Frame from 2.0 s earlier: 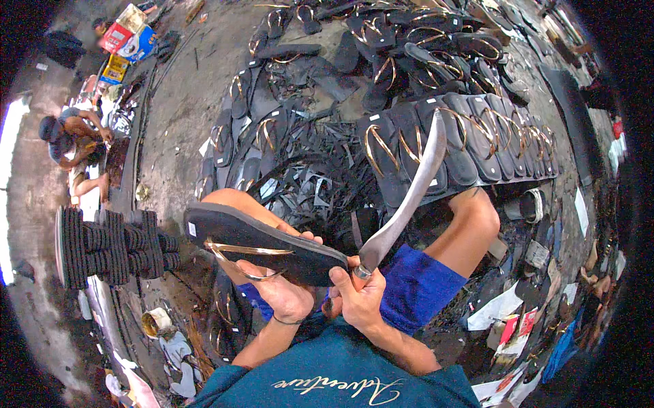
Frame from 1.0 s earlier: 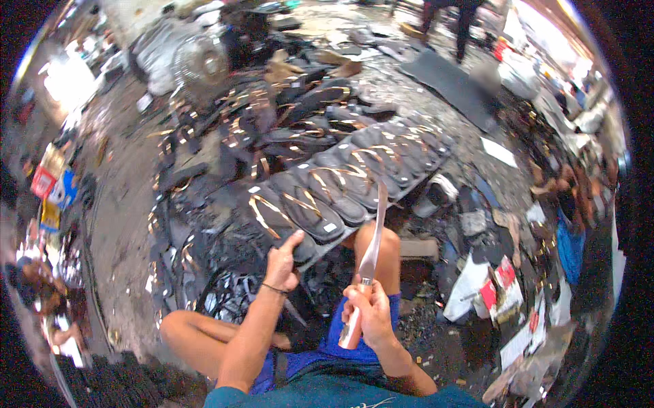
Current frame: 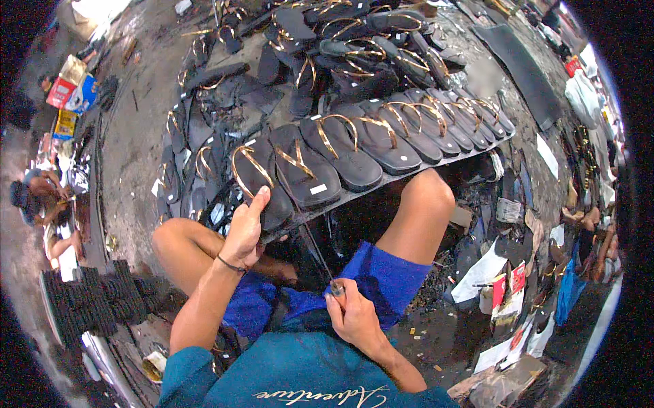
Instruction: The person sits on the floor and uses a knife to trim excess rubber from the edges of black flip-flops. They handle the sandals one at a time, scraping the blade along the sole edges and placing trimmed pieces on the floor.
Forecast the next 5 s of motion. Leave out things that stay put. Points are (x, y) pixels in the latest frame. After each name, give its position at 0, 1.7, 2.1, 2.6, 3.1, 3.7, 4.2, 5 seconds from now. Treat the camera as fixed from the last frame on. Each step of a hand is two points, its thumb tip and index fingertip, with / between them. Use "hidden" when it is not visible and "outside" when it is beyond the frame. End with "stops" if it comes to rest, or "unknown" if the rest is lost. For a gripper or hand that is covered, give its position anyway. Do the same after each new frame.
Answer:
long curved knife: (323, 261) (280, 158) (256, 155) (207, 150) (267, 300) (236, 178) (248, 259) (227, 194)
black flip-flop with gold strap: (262, 184) (259, 208) (219, 226) (217, 221) (203, 251) (230, 260) (194, 284) (191, 276)
left hand: (266, 188)/(281, 199) (271, 218)/(286, 224) (237, 256)/(250, 248) (229, 234)/(240, 227) (213, 275)/(241, 280) (245, 293)/(262, 293) (161, 237)/(166, 228) (181, 241)/(173, 217)
right hand: (327, 298)/(337, 285) (293, 190)/(301, 182) (246, 172)/(245, 173) (233, 225)/(230, 215) (317, 322)/(308, 303) (252, 214)/(255, 197) (296, 294)/(291, 272) (253, 226)/(251, 209)

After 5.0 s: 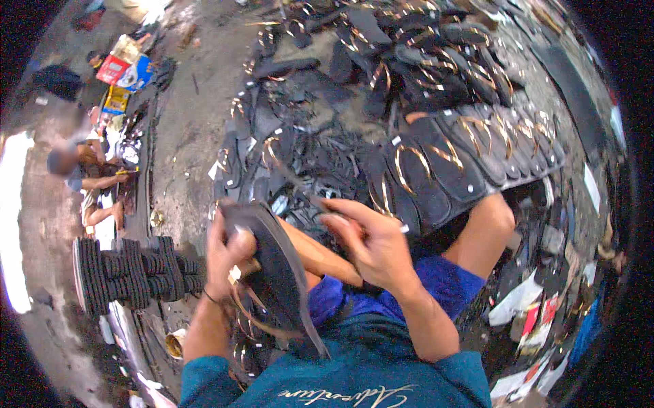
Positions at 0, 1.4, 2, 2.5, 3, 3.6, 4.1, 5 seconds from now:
long curved knife: (309, 194) (333, 187) (357, 290) (332, 197) (340, 296) (334, 294) (299, 281) (344, 267)
black flip-flop with gold strap: (274, 275) (284, 276) (302, 263) (330, 294) (272, 314) (279, 308) (290, 319) (287, 232)
left hand: (254, 235)/(242, 208) (304, 312)/(307, 295) (305, 267)/(311, 261) (321, 318)/(321, 292) (249, 258)/(267, 254) (267, 270)/(280, 262) (310, 302)/(313, 287) (281, 239)/(308, 233)
right hand: (333, 229)/(331, 211) (368, 271)/(360, 237) (388, 322)/(391, 304) (337, 254)/(339, 243) (376, 322)/(375, 303) (376, 315)/(377, 295) (363, 302)/(359, 278) (379, 306)/(389, 283)

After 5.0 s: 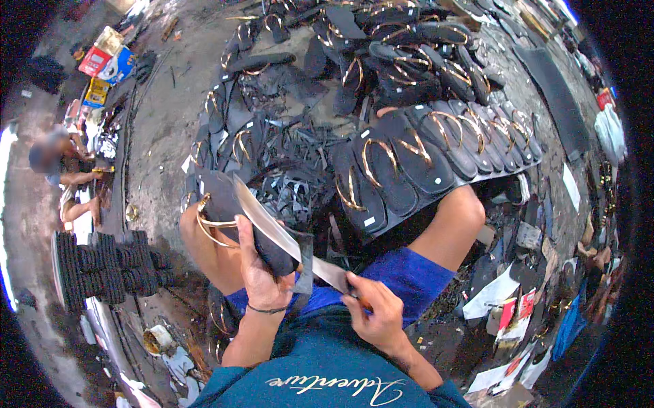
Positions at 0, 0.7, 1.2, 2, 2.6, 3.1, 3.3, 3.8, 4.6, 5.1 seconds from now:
long curved knife: (305, 257) (378, 160) (347, 202) (291, 287) (243, 209) (408, 194) (436, 221) (381, 230) (365, 210) (343, 172)
black flip-flop with gold strap: (248, 222) (301, 243) (274, 217) (245, 260) (247, 261) (303, 0) (342, 10) hidden hidden hidden
black flip-flop with gold strap: (356, 188) (356, 188) (356, 188) (356, 188) (356, 188) (356, 188) (348, 183) (322, 145) (326, 175) (328, 179)
rubber sheet of flip-flops: (446, 149) (446, 149) (446, 149) (446, 149) (446, 149) (446, 149) (441, 149) (430, 139) (434, 152) (434, 151)
left hand: (241, 228)/(268, 223) (276, 284)/(268, 258) (269, 225)/(267, 213) (246, 271)/(241, 254) (261, 285)/(254, 260) (321, 174)/(320, 169) (361, 205)/(362, 202) (326, 162)/(335, 165) (332, 195)/(338, 193) (324, 195)/(332, 194)
right hand: (342, 298)/(350, 274) (362, 239)/(376, 208) (310, 269)/(319, 248) (337, 317)/(333, 297) (277, 239)/(279, 219) (391, 235)/(412, 217) (405, 263)/(418, 246) (375, 277)/(385, 263) (361, 231)/(371, 230) (340, 198)/(345, 179)

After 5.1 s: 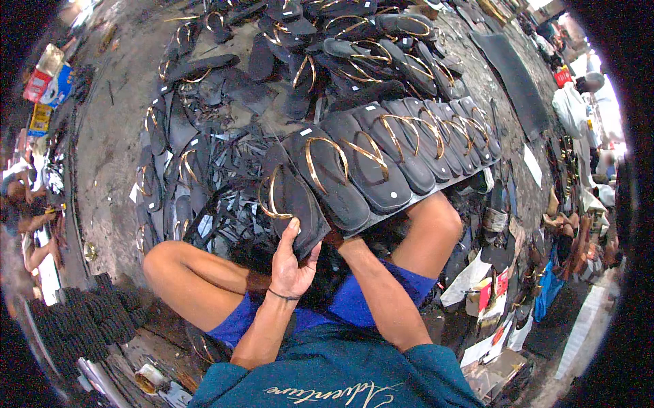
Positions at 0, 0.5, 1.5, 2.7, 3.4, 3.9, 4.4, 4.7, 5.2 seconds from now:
long curved knife: (305, 186) (264, 166) (349, 150) (262, 314) (253, 318) (219, 324) (261, 211) (303, 273) (305, 293)
black flip-flop with gold strap: (293, 202) (261, 254) (286, 302) (216, 348) (228, 350) (238, 351) (205, 287) (224, 235) (238, 274)
left hand: (292, 221)/(300, 217) (288, 315)/(282, 296) (259, 253)/(252, 246) (170, 289)/(184, 278) (219, 322)/(223, 309) (261, 342)/(260, 318) (239, 322)/(257, 292) (214, 231)/(237, 210) (244, 282)/(265, 280)
right hand: (305, 214)/(308, 193) (267, 189)/(266, 204) (270, 214)/(273, 223) (314, 333)/(309, 319) (319, 335)/(312, 313) (278, 324)/(256, 304) (313, 287)/(293, 249) (341, 309)/(350, 289) (350, 331)/(351, 314)

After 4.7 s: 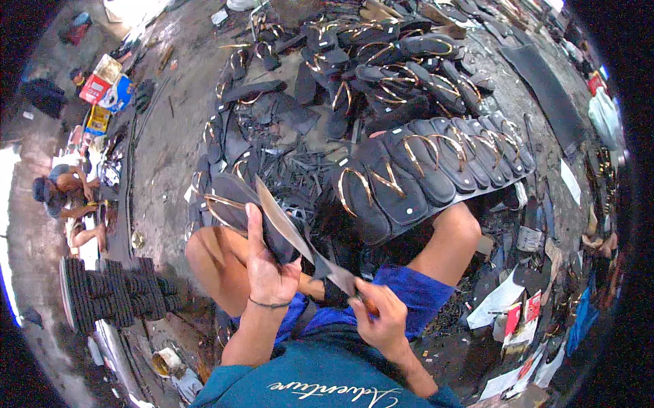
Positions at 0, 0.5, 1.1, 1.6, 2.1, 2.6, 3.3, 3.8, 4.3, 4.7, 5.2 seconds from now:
long curved knife: (319, 261) (322, 285) (327, 264) (298, 260) (260, 274) (301, 317) (263, 237) (309, 269) (284, 281) (284, 294) (270, 218)
black flip-flop with gold strap: (255, 217) (265, 258) (278, 256) (243, 292) (258, 316) (237, 318) (235, 289) (252, 245) (257, 276) (250, 275) (258, 282)
left hand: (248, 214)/(269, 201) (270, 266)/(288, 268) (298, 302)/(293, 296) (195, 235)/(204, 231) (233, 270)/(233, 262) (231, 295)/(234, 276) (264, 351)/(266, 322) (246, 253)/(259, 248) (262, 300)/(272, 289) (246, 300)/(267, 297) (253, 305)/(268, 300)
right hand: (350, 301)/(359, 280) (358, 327)/(362, 310) (317, 278)/(323, 262) (337, 306)/(336, 288) (304, 309)/(304, 291) (347, 339)/(344, 322) (307, 299)/(290, 261) (343, 312)/(348, 291) (311, 303)/(309, 290) (319, 317)/(318, 305) (287, 243)/(288, 234)

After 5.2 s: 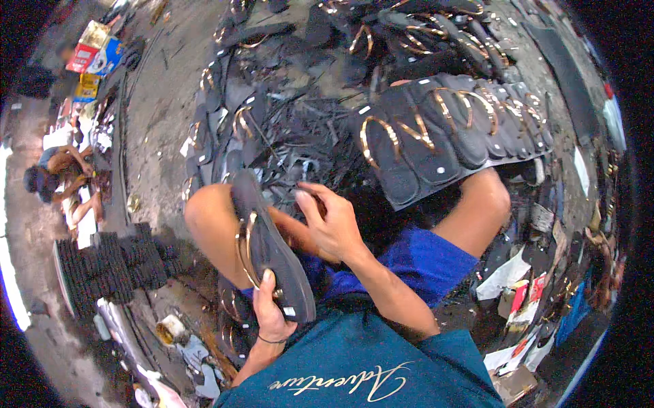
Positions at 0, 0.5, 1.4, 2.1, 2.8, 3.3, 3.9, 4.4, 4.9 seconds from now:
long curved knife: (281, 168) (443, 203) (388, 187) (374, 128) (333, 22) (291, 152) (313, 274) (262, 159) (289, 178)
black flip-flop with gold strap: (271, 248) outside hidden hidden hidden hidden hidden hidden hidden
black flip-flop with gold strap: (386, 155) (381, 151) (374, 144) (364, 152) (280, 167) (254, 180) (258, 231) (262, 230) (285, 244)
left hand: (262, 272)/(279, 265) (392, 165)/(399, 164) (368, 155)/(380, 166) (366, 162)/(381, 171) (300, 204)/(306, 201) (271, 189)/(272, 181) (257, 254)/(273, 252) (265, 254)/(284, 267) (249, 201)/(256, 195)
right hand: (301, 198)/(302, 187) (417, 250)/(425, 229) (386, 214)/(393, 211) (383, 173)/(389, 152) (315, 84)/(316, 88) (308, 228)/(314, 208) (357, 303)/(352, 284) (285, 202)/(290, 182) (302, 234)/(307, 217)

